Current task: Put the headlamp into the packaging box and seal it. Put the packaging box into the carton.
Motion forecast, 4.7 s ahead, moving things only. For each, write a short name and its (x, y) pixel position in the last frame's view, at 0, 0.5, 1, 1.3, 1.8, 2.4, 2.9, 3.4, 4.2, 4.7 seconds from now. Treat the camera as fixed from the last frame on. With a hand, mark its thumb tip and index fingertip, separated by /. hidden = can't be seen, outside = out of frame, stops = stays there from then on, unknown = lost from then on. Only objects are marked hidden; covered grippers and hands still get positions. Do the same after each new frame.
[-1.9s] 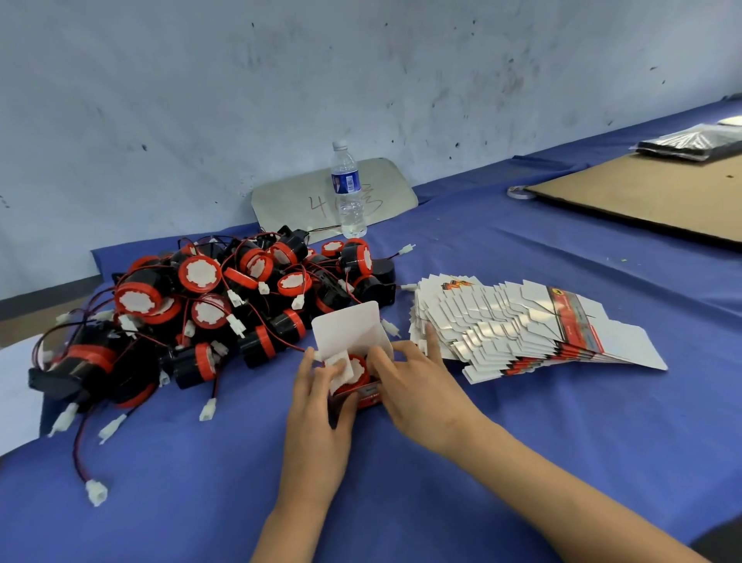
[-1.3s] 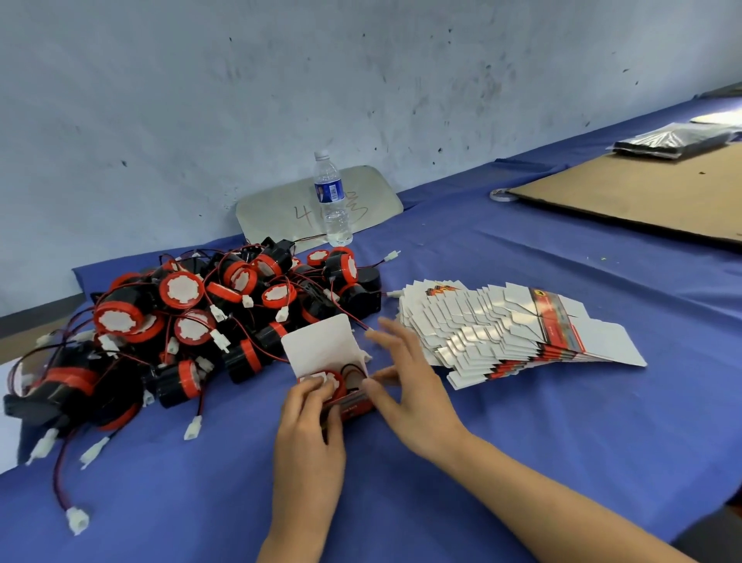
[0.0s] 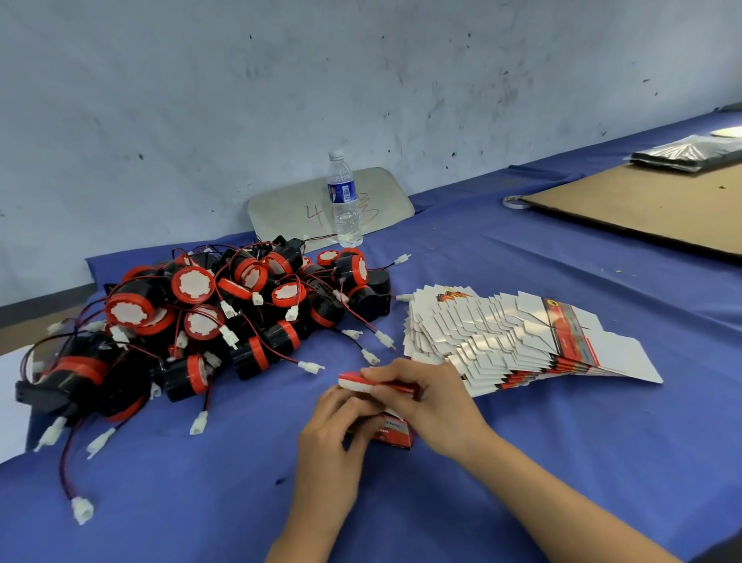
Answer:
red packaging box: (383, 412) (372, 406) (374, 407) (372, 408) (376, 408) (372, 401) (370, 401) (379, 415) outside hidden
left hand: (379, 419)/(388, 412) (350, 407)/(348, 401) (351, 416)/(362, 400) (369, 427)/(370, 397) (372, 426)/(371, 392) (375, 420)/(371, 394) (371, 420)/(367, 402) (396, 440)/(385, 384) (369, 420)/(359, 371) (356, 403)/(350, 371)
right hand: (371, 385)/(363, 374) (364, 410)/(350, 391) (400, 415)/(356, 392) (401, 419)/(366, 395) (389, 419)/(380, 390) (388, 418)/(392, 419) (390, 422)/(390, 412) (387, 408)/(388, 383) outside (580, 365)/(568, 331)

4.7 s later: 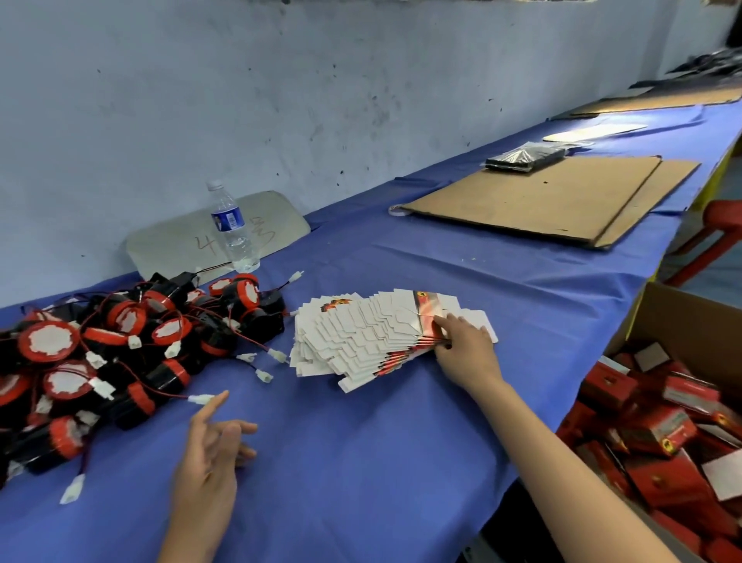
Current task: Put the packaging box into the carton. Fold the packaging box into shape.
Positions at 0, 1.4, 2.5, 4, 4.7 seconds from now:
red packaging box: (434, 316) (474, 267) (221, 399) (264, 439) (259, 449)
left hand: (233, 421)/(231, 393) (220, 416)/(231, 394) (261, 424)/(227, 382) (226, 424)/(238, 399) (197, 420)/(228, 410)
right hand: (443, 342)/(433, 316) (512, 301)/(512, 279) (227, 432)/(228, 371) (259, 389)/(261, 395) (272, 381)/(253, 355)

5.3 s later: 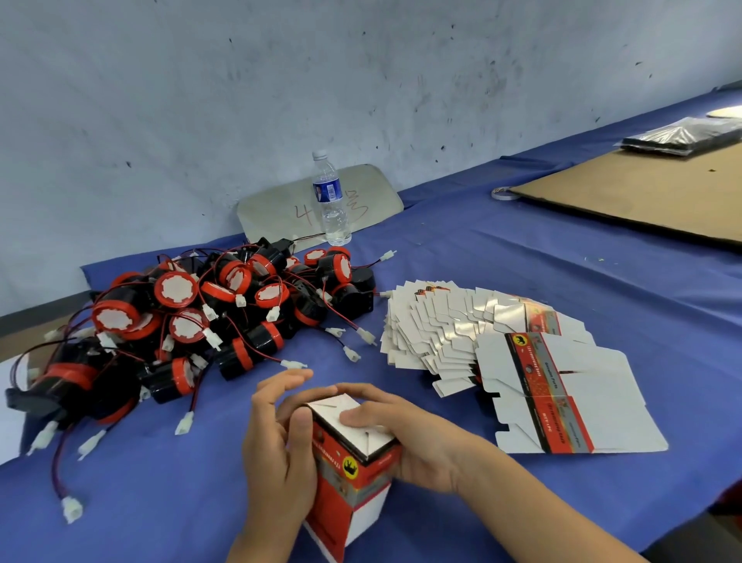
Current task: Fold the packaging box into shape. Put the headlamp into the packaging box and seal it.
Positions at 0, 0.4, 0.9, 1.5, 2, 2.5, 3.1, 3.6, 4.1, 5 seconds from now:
red packaging box: (351, 464) (351, 408) (345, 397) (341, 382) (349, 378) (357, 389) (358, 384) (358, 384) (340, 403) (347, 396)
red and black headlamp: (233, 359) (233, 359) (233, 359) (233, 359) (237, 354) (267, 435) (276, 443) (345, 386) (353, 386) (329, 404)
left hand: (306, 402)/(307, 372) (389, 452)/(325, 347) (376, 444)/(301, 340) (290, 425)/(281, 370) (256, 359)/(237, 337) (250, 433)/(251, 380) (260, 420)/(280, 390) (341, 417)/(274, 356) (364, 432)/(296, 358) (344, 420)/(336, 415)
right hand: (335, 425)/(320, 391) (352, 393)/(353, 338) (360, 378)/(348, 335) (334, 433)/(322, 348) (348, 442)/(339, 435) (358, 406)/(358, 334) (283, 486)/(290, 423) (336, 415)/(362, 353) (338, 411)/(346, 369) (397, 356)/(407, 338)

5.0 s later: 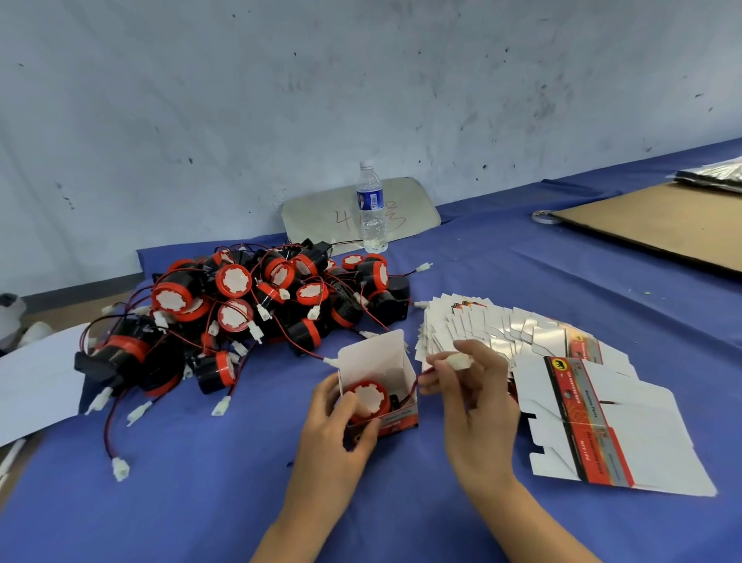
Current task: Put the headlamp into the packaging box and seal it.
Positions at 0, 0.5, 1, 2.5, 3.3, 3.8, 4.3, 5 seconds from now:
red packaging box: (381, 397) (376, 398) (374, 395) (371, 393) (416, 427) (397, 421) (387, 417) (388, 422)
left hand: (375, 420)/(368, 414) (387, 427)/(388, 410) (388, 423)/(392, 404) (366, 413)/(372, 376) (433, 466)/(431, 439) (403, 438)/(389, 427) (409, 450)/(369, 376) (404, 459)/(371, 368)
right hand: (438, 362)/(453, 346) (403, 389)/(393, 377) (395, 390)/(377, 373) (384, 406)/(375, 378) (432, 364)/(396, 352) (388, 400)/(366, 370) (384, 411)/(361, 392) (372, 485)/(358, 385)

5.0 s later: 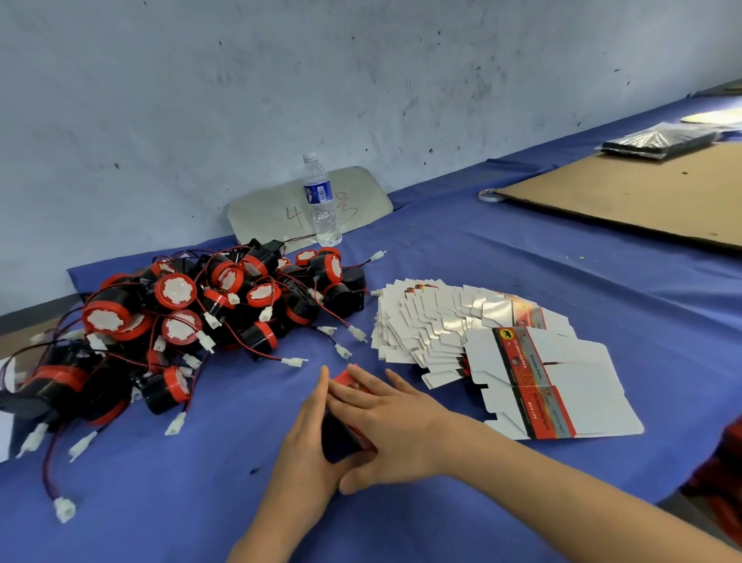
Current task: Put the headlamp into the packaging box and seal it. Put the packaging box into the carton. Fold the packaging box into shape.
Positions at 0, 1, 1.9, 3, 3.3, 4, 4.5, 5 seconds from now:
red packaging box: (348, 414) (607, 351) hidden hidden hidden hidden hidden hidden
red packaging box: (545, 383) (545, 383) (579, 316) (336, 402) (341, 403) (337, 417) (344, 431) (347, 436)
left hand: (369, 447)/(326, 363) (365, 453)/(338, 377) (347, 420)/(325, 361) (349, 428)/(284, 359) (349, 417)/(330, 368) (313, 409)/(323, 397) (310, 409)/(300, 361) (298, 402)/(323, 391)
right hand: (338, 478)/(315, 382) (641, 339)/(653, 333) (586, 316)/(562, 336) (358, 368)/(348, 320) (370, 377)/(350, 322) (353, 376)/(341, 369) (357, 377)/(347, 394) (362, 384)/(334, 329)

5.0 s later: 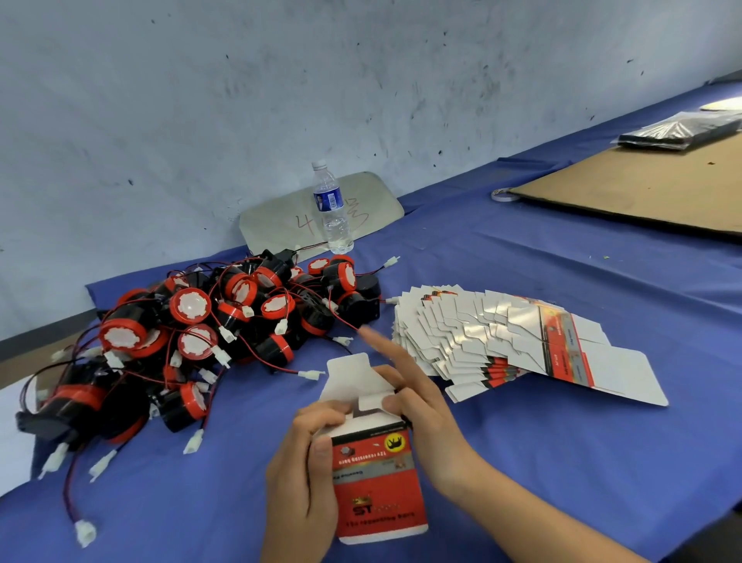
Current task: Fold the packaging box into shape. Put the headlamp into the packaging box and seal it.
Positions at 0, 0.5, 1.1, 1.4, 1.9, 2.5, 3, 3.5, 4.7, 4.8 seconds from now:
red packaging box: (371, 459) (349, 482) (351, 430) (345, 426) (343, 427) (358, 435) (361, 426) (331, 404) (328, 405) (326, 406)
red and black headlamp: (277, 309) (277, 309) (277, 309) (277, 309) (277, 309) (277, 309) (277, 309) (277, 309) (238, 282) (258, 255)
left hand: (319, 423)/(343, 409) (298, 415)/(302, 405) (381, 476)/(316, 367) (379, 465)/(305, 362) (373, 470)/(301, 366) (386, 475)/(319, 365) (377, 462)/(322, 366) (347, 436)/(300, 369) (347, 432)/(287, 371) (345, 432)/(285, 373)
right hand: (384, 401)/(352, 343) (340, 420)/(346, 417) (357, 421)/(355, 382) (363, 413)/(347, 370) (359, 410)/(323, 381) (356, 418)/(328, 408) (370, 392)/(326, 381) (329, 471)/(262, 395) (219, 292)/(246, 258) (229, 261)/(262, 231)

